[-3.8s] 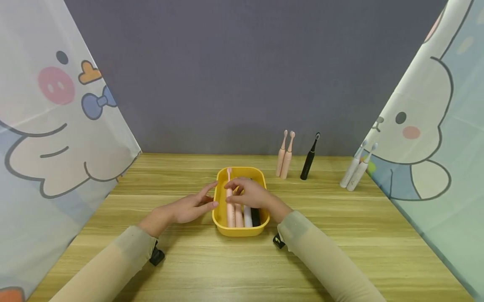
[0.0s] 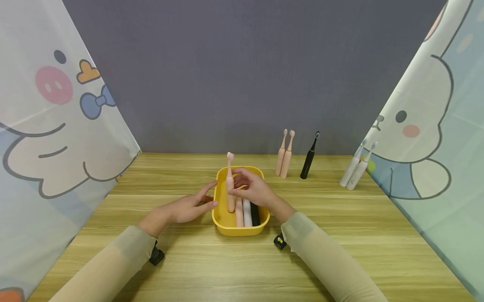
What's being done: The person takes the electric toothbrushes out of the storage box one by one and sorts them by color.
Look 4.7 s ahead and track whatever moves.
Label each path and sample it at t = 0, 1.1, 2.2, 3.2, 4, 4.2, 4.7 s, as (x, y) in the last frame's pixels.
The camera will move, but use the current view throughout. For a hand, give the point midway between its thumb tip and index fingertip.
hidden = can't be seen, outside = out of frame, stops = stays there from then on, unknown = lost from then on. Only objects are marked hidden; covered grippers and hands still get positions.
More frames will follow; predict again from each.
pink electric toothbrush: (230, 186) (264, 155) (291, 162) stops
right hand: (227, 185) (264, 155) (293, 160) (295, 160) stops

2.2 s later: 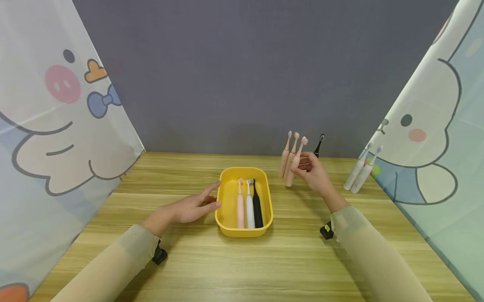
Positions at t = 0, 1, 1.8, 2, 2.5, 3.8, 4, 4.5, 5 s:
right hand: (297, 162) (299, 162) (298, 164) (298, 164) (300, 165) (299, 166) (301, 166) (302, 174) (281, 177)

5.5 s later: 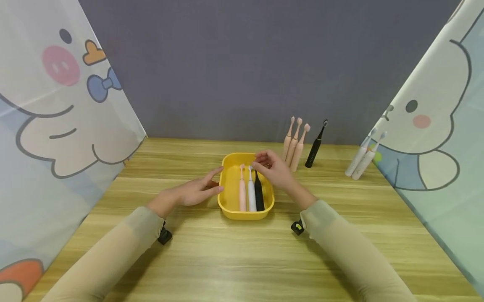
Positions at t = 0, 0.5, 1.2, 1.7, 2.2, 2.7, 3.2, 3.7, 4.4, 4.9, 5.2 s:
right hand: (254, 161) (246, 166) (239, 175) (236, 184) (234, 189) (235, 187) (235, 182) (237, 179) (242, 182) (239, 184) (240, 188)

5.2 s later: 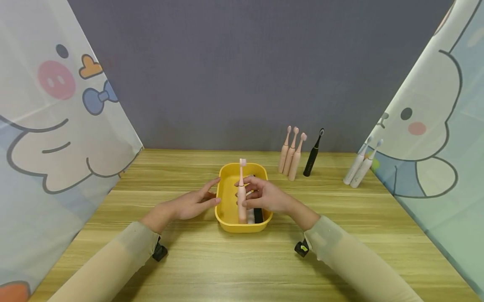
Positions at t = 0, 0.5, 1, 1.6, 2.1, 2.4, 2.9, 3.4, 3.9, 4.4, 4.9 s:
pink electric toothbrush: (242, 195) (242, 196) (253, 184) (273, 165) (291, 164) (300, 166) (308, 165) (305, 163) stops
right hand: (238, 198) (240, 199) (251, 181) (273, 163) (293, 162) (301, 165) (310, 163) (306, 161) stops

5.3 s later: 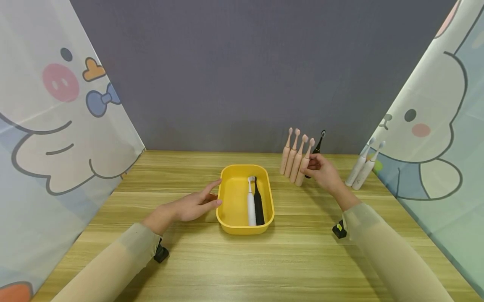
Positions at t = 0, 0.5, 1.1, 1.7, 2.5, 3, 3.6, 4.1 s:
right hand: (305, 164) (311, 164) (315, 174) (297, 179) (253, 185) (246, 194) (245, 201) (245, 199)

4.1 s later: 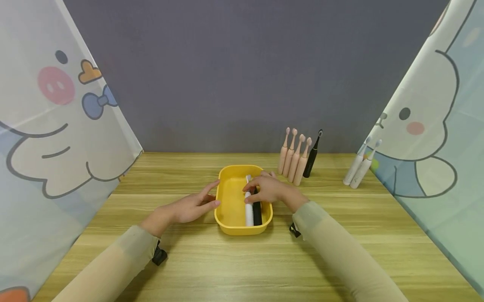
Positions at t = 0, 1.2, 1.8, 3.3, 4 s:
white electric toothbrush: (249, 202) (248, 197) (247, 196) (247, 197) (257, 185)
right hand: (243, 200) (243, 190) (244, 193) (244, 202) (257, 185)

